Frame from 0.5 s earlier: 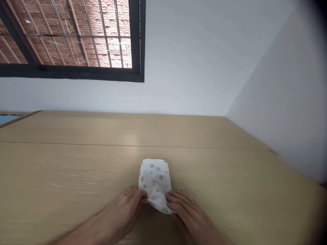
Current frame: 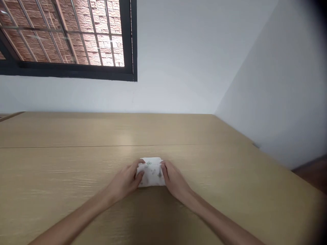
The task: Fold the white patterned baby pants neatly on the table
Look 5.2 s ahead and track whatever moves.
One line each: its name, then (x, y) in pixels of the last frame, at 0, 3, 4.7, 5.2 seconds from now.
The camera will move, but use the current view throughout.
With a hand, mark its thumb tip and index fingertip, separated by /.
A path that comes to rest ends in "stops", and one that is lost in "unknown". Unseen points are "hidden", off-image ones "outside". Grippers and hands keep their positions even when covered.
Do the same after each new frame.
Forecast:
white patterned baby pants: (151, 172) (156, 168) (156, 169) (159, 171)
left hand: (142, 170)/(144, 165) (144, 165)/(148, 165) (139, 167)/(143, 163) (151, 170)/(152, 167)

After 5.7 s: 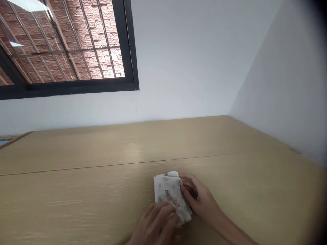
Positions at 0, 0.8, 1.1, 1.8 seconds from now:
left hand: (175, 229)/(177, 218) outside/(185, 220) (169, 224)/(172, 209) (162, 205)/(157, 186)
right hand: (182, 184)/(177, 177) (173, 193)/(170, 173) (190, 175)/(186, 168) (176, 191)/(175, 179)

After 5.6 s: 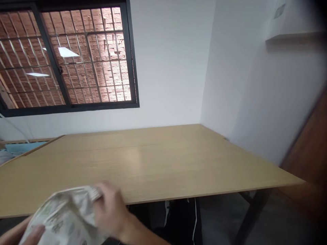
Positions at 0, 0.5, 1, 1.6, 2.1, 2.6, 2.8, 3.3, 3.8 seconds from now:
white patterned baby pants: (65, 219) (128, 189) (148, 169) (149, 176) (149, 163) (150, 170) (151, 170) stops
right hand: (91, 199)/(85, 194) (156, 155)/(152, 154) (161, 143)/(160, 144) (159, 146)/(158, 147) (158, 142)/(157, 143) stops

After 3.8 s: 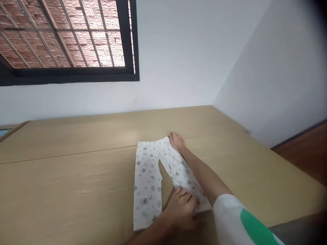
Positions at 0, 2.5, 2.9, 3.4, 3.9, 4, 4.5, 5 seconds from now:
white patterned baby pants: (162, 174) (157, 186) (160, 194) (162, 189) (157, 180) (157, 180) (157, 180) (155, 177)
right hand: (170, 135)/(170, 136) (139, 149)/(134, 141) outside/(173, 238) (171, 187)/(166, 182) (157, 203)/(144, 191) (156, 222)/(141, 210) (143, 166)/(137, 158) (165, 192)/(158, 177)

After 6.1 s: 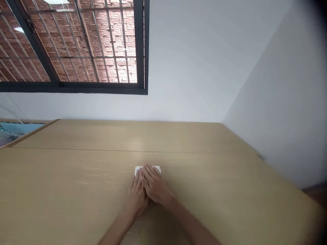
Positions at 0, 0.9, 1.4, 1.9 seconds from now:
left hand: (148, 187)/(147, 171) (141, 174)/(147, 170) (145, 181)/(145, 175) (158, 202)/(160, 189)
right hand: (143, 178)/(141, 166) (159, 170)/(156, 166) (154, 160)/(153, 155) (148, 191)/(138, 181)

